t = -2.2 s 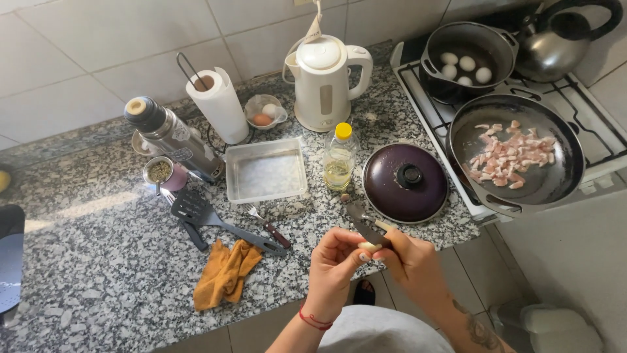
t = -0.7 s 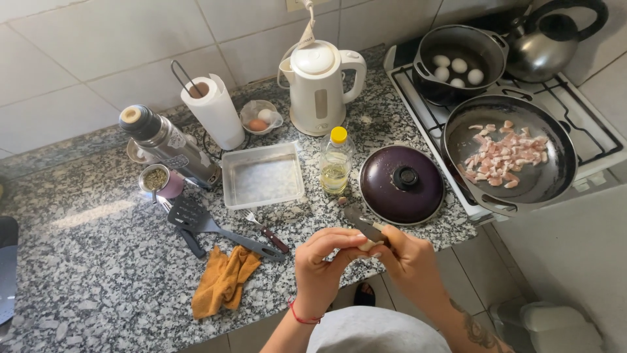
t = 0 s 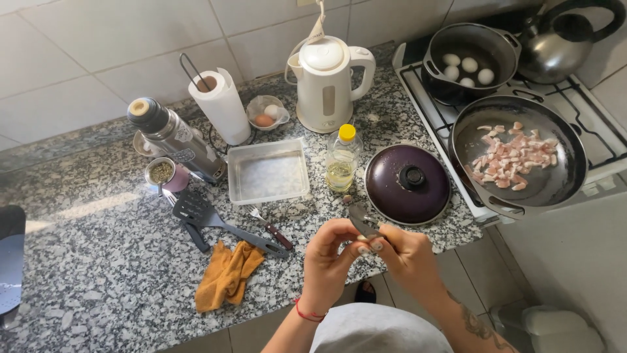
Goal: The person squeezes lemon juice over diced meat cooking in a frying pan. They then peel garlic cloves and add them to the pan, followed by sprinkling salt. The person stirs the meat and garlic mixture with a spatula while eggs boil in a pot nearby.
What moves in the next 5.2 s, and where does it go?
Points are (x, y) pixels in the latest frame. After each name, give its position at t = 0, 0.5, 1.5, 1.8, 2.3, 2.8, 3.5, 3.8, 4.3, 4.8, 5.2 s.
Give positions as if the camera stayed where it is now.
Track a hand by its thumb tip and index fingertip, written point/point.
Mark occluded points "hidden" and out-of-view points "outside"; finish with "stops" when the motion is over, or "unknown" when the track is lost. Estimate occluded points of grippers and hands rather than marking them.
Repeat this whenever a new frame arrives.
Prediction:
garlic clove: (362, 239) (363, 236) (326, 224) (307, 223) (383, 228) (518, 207) (516, 177) (523, 166) (525, 173) (527, 177) (528, 179)
small knife with cream handle: (371, 233) (373, 232) (355, 212) (355, 219) (394, 217) (518, 191) (540, 174) (545, 160) (538, 161) (604, 150) (613, 154)
left hand: (366, 243)/(364, 232) (362, 244)/(354, 238) (322, 226)/(326, 211) (300, 224)/(304, 212) (387, 222)/(388, 212) (557, 191)/(545, 186) (556, 164)/(557, 156) (561, 155)/(561, 149) (564, 158)/(560, 160) (519, 145)/(527, 142) (525, 138)/(535, 119)
right hand: (376, 242)/(383, 254) (372, 244)/(388, 248) (356, 220)/(348, 226) (353, 235)/(351, 227) (392, 228)/(400, 230) (554, 198)/(534, 211) (568, 163)/(571, 194) (566, 166)/(575, 180) (567, 166)/(567, 170) (623, 142)/(617, 157) outside/(624, 158)

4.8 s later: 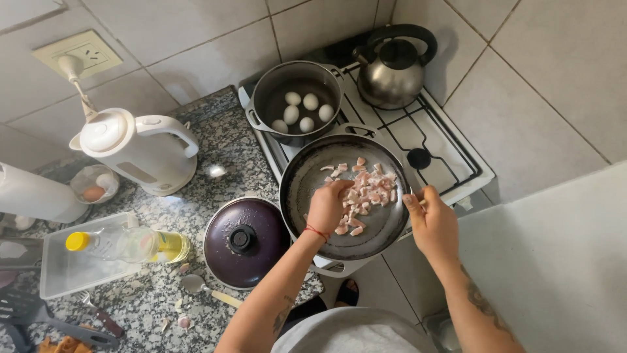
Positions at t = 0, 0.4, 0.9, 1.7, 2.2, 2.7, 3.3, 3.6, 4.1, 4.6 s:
small knife with cream handle: (413, 192) (421, 197) (340, 235) (233, 283) (252, 286) (219, 284) stops
garlic peel scraps: (182, 322) (182, 322) (182, 322) (181, 325) hidden hidden hidden hidden hidden outside
left hand: (347, 190)/(355, 185) (320, 197)/(325, 177) (134, 316)/(131, 306) (159, 302)/(159, 286) (171, 317)/(178, 311) (164, 305)/(180, 310) outside outside outside outside
right hand: (405, 195)/(415, 205) (412, 198)/(420, 205) (303, 255)/(286, 237) (238, 310)/(225, 300) (256, 309)/(260, 305) outside (240, 331)/(230, 334) outside outside outside

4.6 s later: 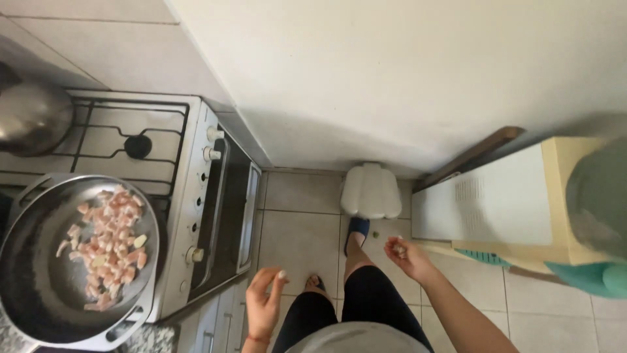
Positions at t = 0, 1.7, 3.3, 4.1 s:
left hand: (282, 274)/(287, 284) outside outside outside
right hand: (399, 236)/(392, 239) outside outside outside

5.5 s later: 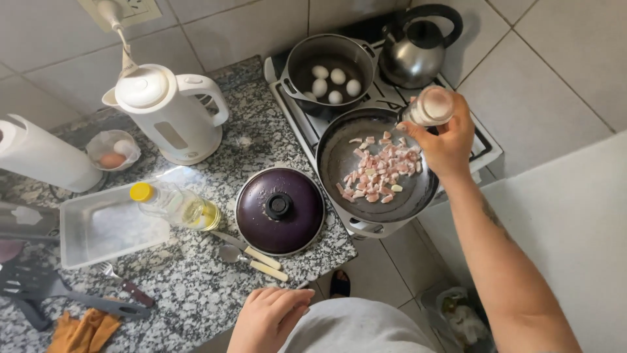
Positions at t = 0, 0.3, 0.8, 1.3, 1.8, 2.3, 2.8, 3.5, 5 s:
glass salt shaker with black cap: (427, 109) (459, 100) (458, 106) (428, 129) (438, 119) (464, 119) (457, 133) (439, 118) (465, 111)
right hand: (401, 123)/(430, 96) (435, 107)/(477, 85) (436, 113)/(474, 89) (404, 146)/(438, 113) (417, 126)/(453, 101) (446, 117)/(483, 107) (432, 138)/(483, 121) (415, 124)/(455, 99) (444, 112)/(484, 101)

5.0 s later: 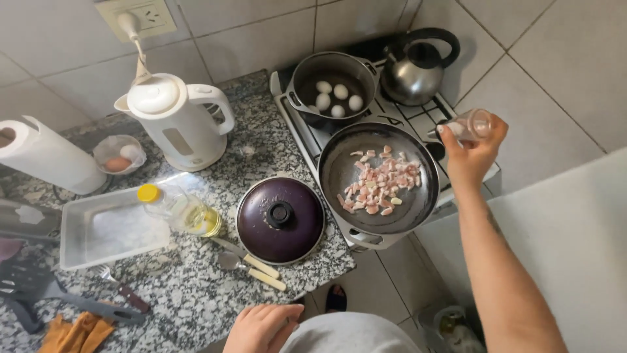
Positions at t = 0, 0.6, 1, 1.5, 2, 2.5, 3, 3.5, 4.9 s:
glass salt shaker with black cap: (463, 127) (454, 124) (431, 121) (414, 146) (458, 143) (470, 132) (442, 144) (451, 142) (242, 163)
left hand: (297, 320)/(304, 309) (298, 321)/(304, 308) (298, 320)/(305, 307) (300, 314)/(307, 303) (299, 318)/(306, 305) (297, 318)/(305, 305) (296, 318)/(304, 306) (298, 320)/(305, 307) outside/(231, 352)
right hand: (444, 127)/(481, 119) (428, 131)/(470, 111) (406, 132)/(443, 108) (393, 160)/(427, 131) (435, 146)/(475, 129) (446, 133)/(489, 118) (418, 147)/(453, 130) (425, 146)/(466, 127) (232, 174)/(233, 150)

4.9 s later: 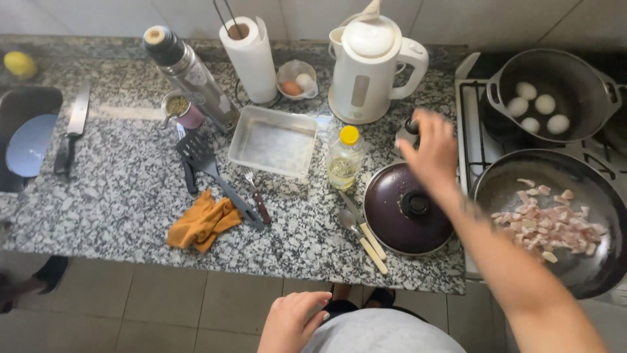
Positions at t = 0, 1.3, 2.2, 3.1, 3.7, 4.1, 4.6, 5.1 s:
gray slotted spatula: (218, 177) (490, 306) (610, 296) (620, 235) outside outside (619, 232) (619, 210)
left hand: (325, 311)/(331, 295) (498, 339)/(495, 317) (459, 339)/(465, 334) (442, 336)/(446, 330) (429, 338)/(433, 331) (432, 337)/(436, 332) (420, 336)/(426, 330) (415, 331)/(418, 325)
right hand: (399, 141)/(414, 118) (518, 338)/(505, 308) (602, 321)/(596, 282) (606, 240)/(589, 213) outside/(621, 254) outside/(618, 231) (593, 256)/(596, 218) outside/(593, 194)

